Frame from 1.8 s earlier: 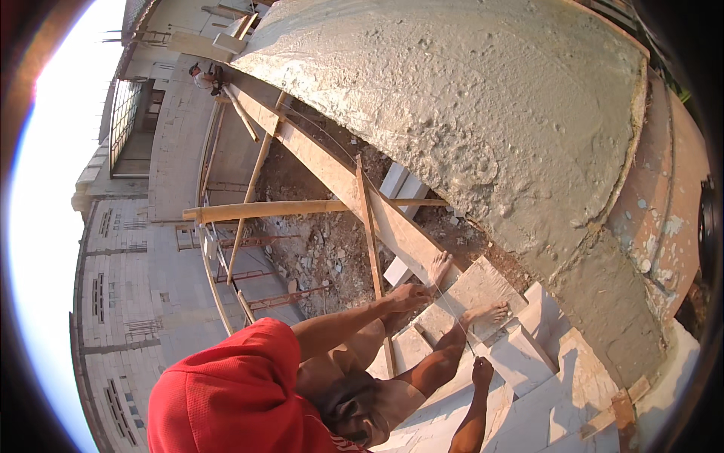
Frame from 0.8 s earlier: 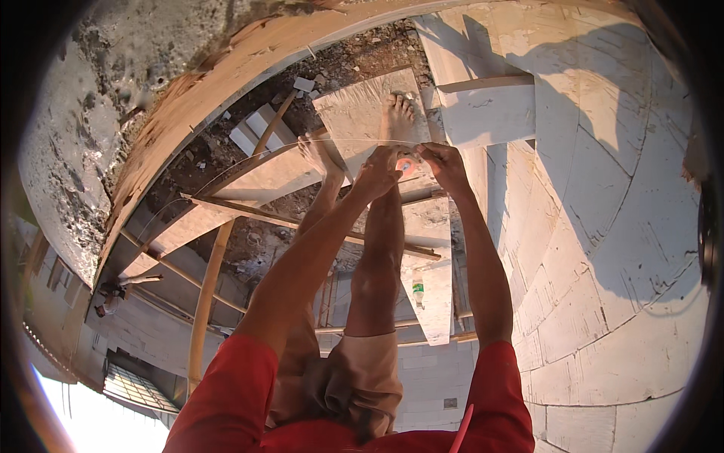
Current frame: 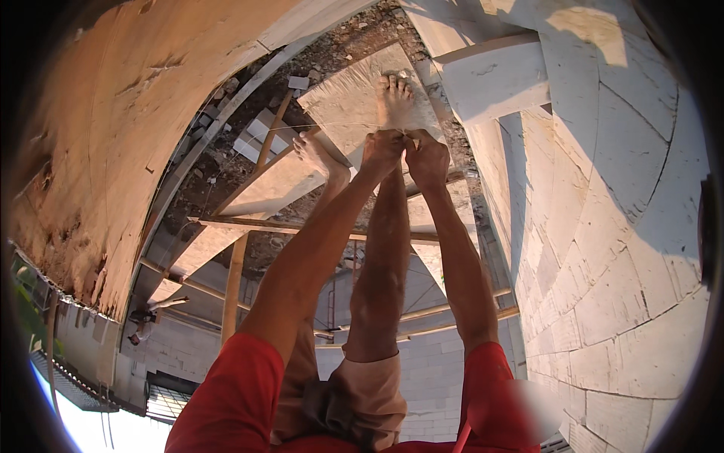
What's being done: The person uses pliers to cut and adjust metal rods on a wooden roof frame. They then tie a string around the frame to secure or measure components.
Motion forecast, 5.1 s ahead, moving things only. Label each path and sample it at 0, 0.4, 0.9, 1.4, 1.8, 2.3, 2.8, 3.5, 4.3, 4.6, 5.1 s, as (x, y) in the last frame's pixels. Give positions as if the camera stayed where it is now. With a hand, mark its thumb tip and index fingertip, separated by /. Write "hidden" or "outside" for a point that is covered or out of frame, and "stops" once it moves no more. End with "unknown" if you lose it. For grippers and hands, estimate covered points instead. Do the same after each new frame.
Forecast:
thin white string: (368, 127) (388, 131) (355, 122) (330, 168) (327, 208) (347, 372) hidden hidden (180, 88) (156, 116) (164, 128)
dark metal nail: hidden hidden hidden (433, 161) (376, 235) (551, 419) hidden hidden hidden hidden hidden
left hand: (404, 140)/(403, 140) (403, 135)/(405, 126) (395, 129)/(396, 121) (345, 167)/(358, 146) (345, 206)/(351, 172) (269, 351)/(286, 325) outside unknown
right hand: (405, 140)/(410, 135) (418, 146)/(419, 143) (394, 143)/(394, 133) (433, 177)/(442, 161) (351, 231)/(357, 216) (503, 408)/(503, 388) unknown

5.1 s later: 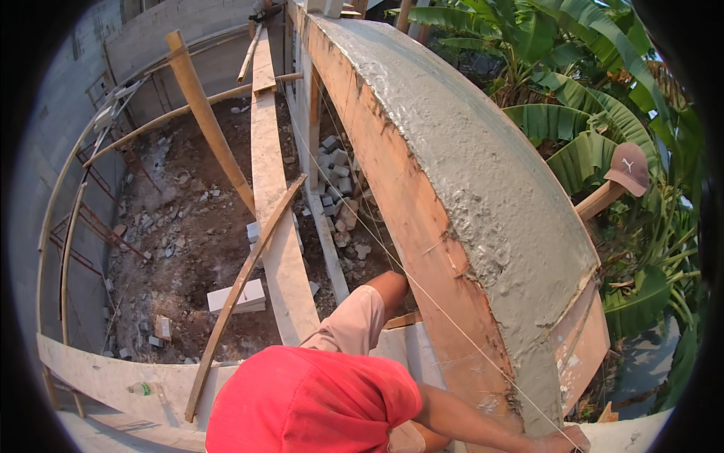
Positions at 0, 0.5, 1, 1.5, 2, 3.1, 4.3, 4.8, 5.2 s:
thin white string: (436, 306) (432, 308) (414, 343) (412, 379) (415, 378) (441, 380) (426, 362) stops
left hand: outside (561, 442)/(559, 442) (489, 430)/(480, 434) (440, 422)/(439, 420) (428, 402)/(415, 402) (454, 402)/(444, 405) (431, 395)/(431, 399) (432, 387)/(432, 393) (429, 387)/(428, 390)

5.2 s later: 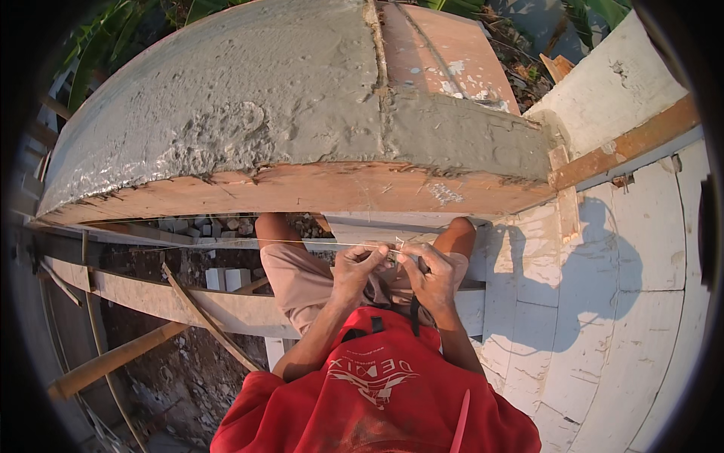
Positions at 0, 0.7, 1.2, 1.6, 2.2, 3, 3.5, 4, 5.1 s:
thin white string: (348, 243) (348, 244) (348, 244) (346, 244) (345, 251) (336, 250) (337, 253) (341, 256) (353, 253)
left hand: (383, 248)/(389, 247) (387, 249)/(395, 252) (391, 251)/(394, 251) (390, 249)/(391, 246) (387, 258)/(385, 250) (376, 281)/(379, 267) (376, 296)/(382, 269) (383, 275)/(382, 257) (393, 273)/(390, 272)
right hand: (402, 256)/(405, 250) (400, 262)/(402, 257) (408, 257)/(407, 256) (406, 248)/(401, 248) (394, 249)/(390, 234) (385, 271)/(377, 269) (378, 290)/(374, 286) (385, 269)/(385, 267) (400, 272)/(399, 267)

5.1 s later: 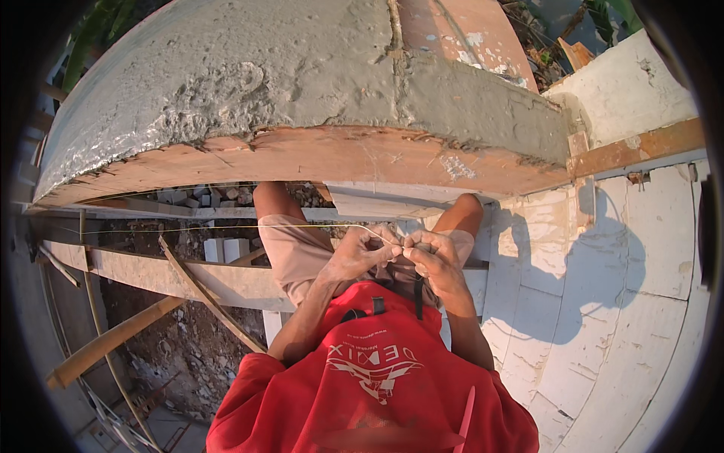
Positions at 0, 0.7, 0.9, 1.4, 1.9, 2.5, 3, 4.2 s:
thin white string: (356, 226) (349, 229) (348, 228) (348, 229) (351, 228) (351, 228) (352, 229) (345, 248)
dark metal nail: (405, 247) (392, 243) (393, 243) (395, 245) hidden hidden hidden (399, 271)
left hand: (399, 249)/(395, 248) (385, 244)/(382, 250) (385, 242)/(384, 249) (388, 247)/(383, 250) (390, 246)/(384, 248) (388, 244)/(385, 242) (387, 254)/(378, 255) (393, 270)/(377, 271)
right hand: (407, 249)/(405, 244) (403, 261)/(391, 254) (400, 258)/(392, 250) (400, 251)/(398, 243) (405, 256)/(398, 236) (403, 253)/(399, 241) (402, 259)/(399, 251) (387, 274)/(380, 272)

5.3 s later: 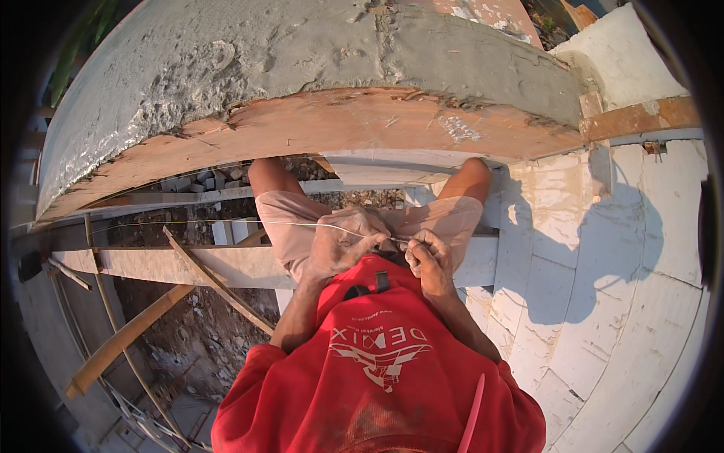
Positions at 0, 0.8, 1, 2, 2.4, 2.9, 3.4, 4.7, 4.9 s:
thin white string: (334, 226) (333, 179) (310, 168) (313, 182) (317, 195) (334, 191) (388, 193) (610, 265) (563, 257)
dark metal nail: (400, 240) hidden hidden hidden hidden hidden (470, 216) hidden hidden
left hand: (381, 236)/(367, 238) (505, 212)/(482, 192) (531, 197)/(510, 174) (523, 211)/(520, 194) (489, 220)/(487, 203) (511, 228)/(498, 209) (463, 222)/(458, 217) (624, 276)/(620, 266) (619, 276)/(620, 264)
right hand: (409, 240)/(409, 249) (527, 203)/(527, 188) (542, 187)/(546, 168) (527, 191)/(520, 198) (512, 194)/(506, 204) (520, 204)/(517, 211) (482, 222)/(480, 218) (414, 231)/(416, 227) (415, 231)/(418, 227)

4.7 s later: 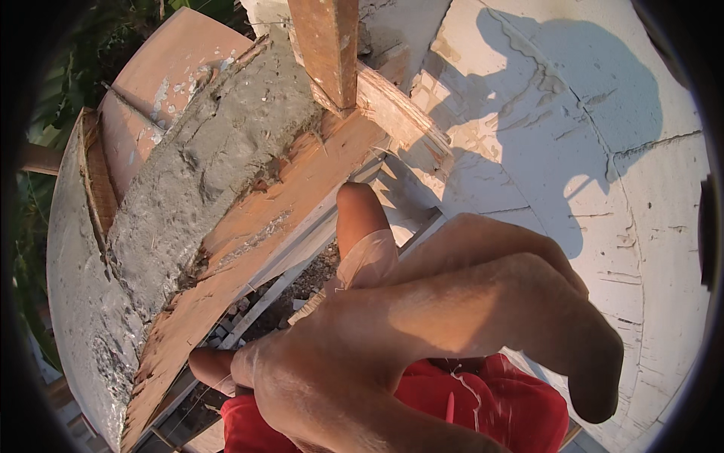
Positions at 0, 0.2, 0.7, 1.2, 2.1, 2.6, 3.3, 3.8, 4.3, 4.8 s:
thin white string: (466, 387) (398, 367) (338, 341) (318, 331) hidden hidden hidden hidden hidden (147, 302)
left hand: (520, 389)/(524, 340) (520, 372)/(530, 320) (364, 360)/(352, 310) (306, 312)/(303, 296) (315, 332)/(317, 337) (307, 336)/(307, 341) (305, 329)/(306, 334) (318, 332)/(319, 339) (173, 353)/(186, 347) (148, 111)/(176, 122)
right hand: (347, 300)/(346, 295) (348, 299)/(347, 294) (349, 299)/(348, 294) (352, 319)/(352, 314) outside/(554, 447) outside/(577, 449) (299, 353)/(301, 341) (339, 448)/(333, 438) outside outside

